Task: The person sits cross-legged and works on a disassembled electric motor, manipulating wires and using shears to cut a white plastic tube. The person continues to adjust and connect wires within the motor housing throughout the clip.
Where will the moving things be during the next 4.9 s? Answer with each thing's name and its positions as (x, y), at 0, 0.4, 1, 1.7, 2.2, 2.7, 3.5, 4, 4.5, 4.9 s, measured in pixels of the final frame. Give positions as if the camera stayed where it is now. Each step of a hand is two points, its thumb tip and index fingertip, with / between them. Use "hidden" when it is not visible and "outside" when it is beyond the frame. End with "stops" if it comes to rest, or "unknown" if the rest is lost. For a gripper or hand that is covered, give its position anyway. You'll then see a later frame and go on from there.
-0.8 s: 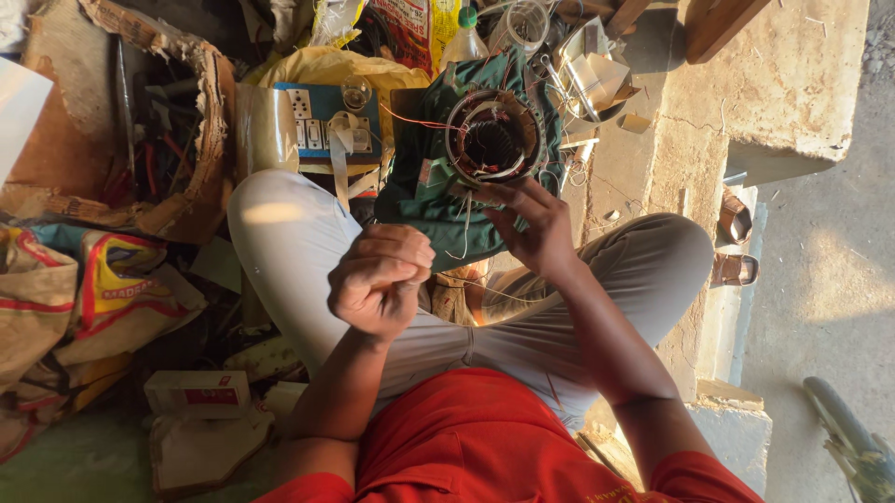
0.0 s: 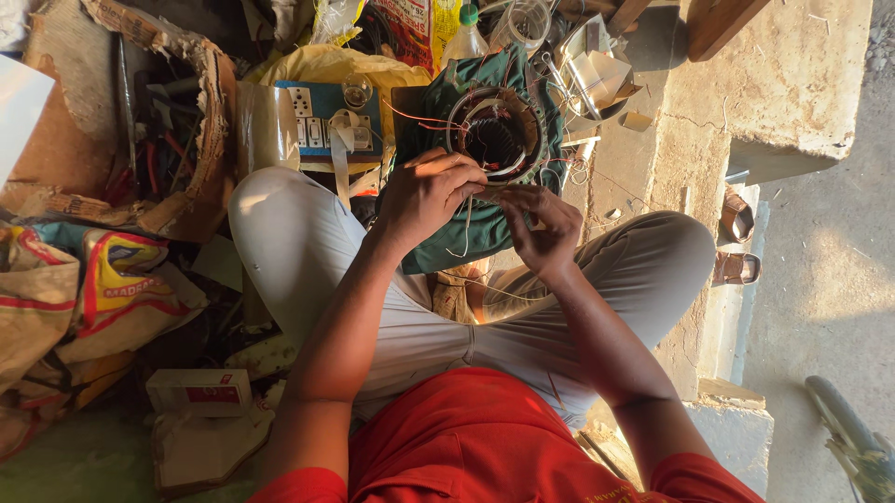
thin copper wire strand: (488, 189) (489, 183) (488, 176) (482, 180) (480, 174) (500, 195) (461, 191) (478, 202) (482, 212) (502, 198)
left hand: (473, 186)/(478, 180) (473, 178)/(475, 172) (471, 176)/(472, 171) (473, 181)/(473, 173) (472, 181)/(472, 170) (479, 182)/(472, 177) (442, 212)/(446, 199) (470, 199)/(476, 180) (449, 202)/(446, 203) (419, 261)/(409, 260)
right hand: (504, 201)/(506, 195) (508, 194)/(504, 192) (575, 172)/(504, 186) (485, 189)/(483, 182) (489, 189)/(480, 163) (545, 218)/(529, 211) (467, 191)/(456, 181) (488, 391)/(490, 386) (518, 229)/(513, 229) (545, 192)/(541, 187)

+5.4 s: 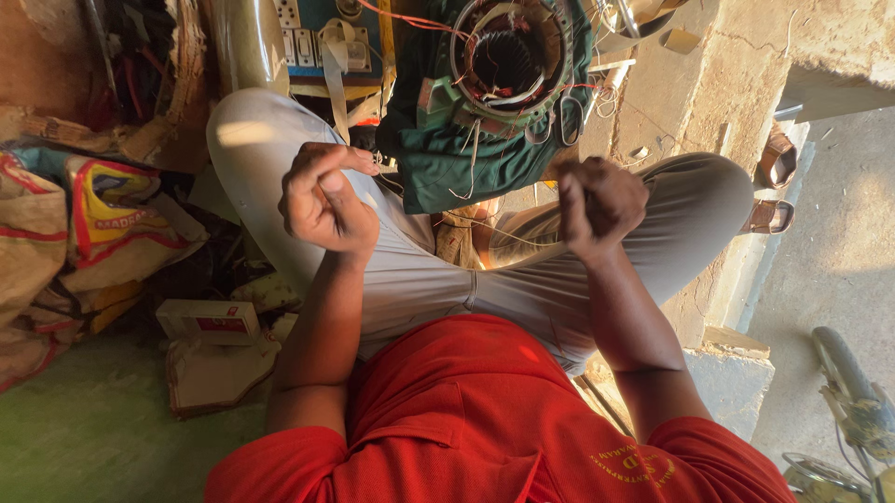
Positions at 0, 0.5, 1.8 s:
thin pale yellow wire piece: (503, 233) (472, 217) (481, 202)
left hand: (333, 169)/(336, 148) (279, 154)/(284, 131) (456, 210)/(446, 189)
right hand: (564, 175)/(561, 178) (498, 243)/(492, 233) (517, 176)/(512, 168)

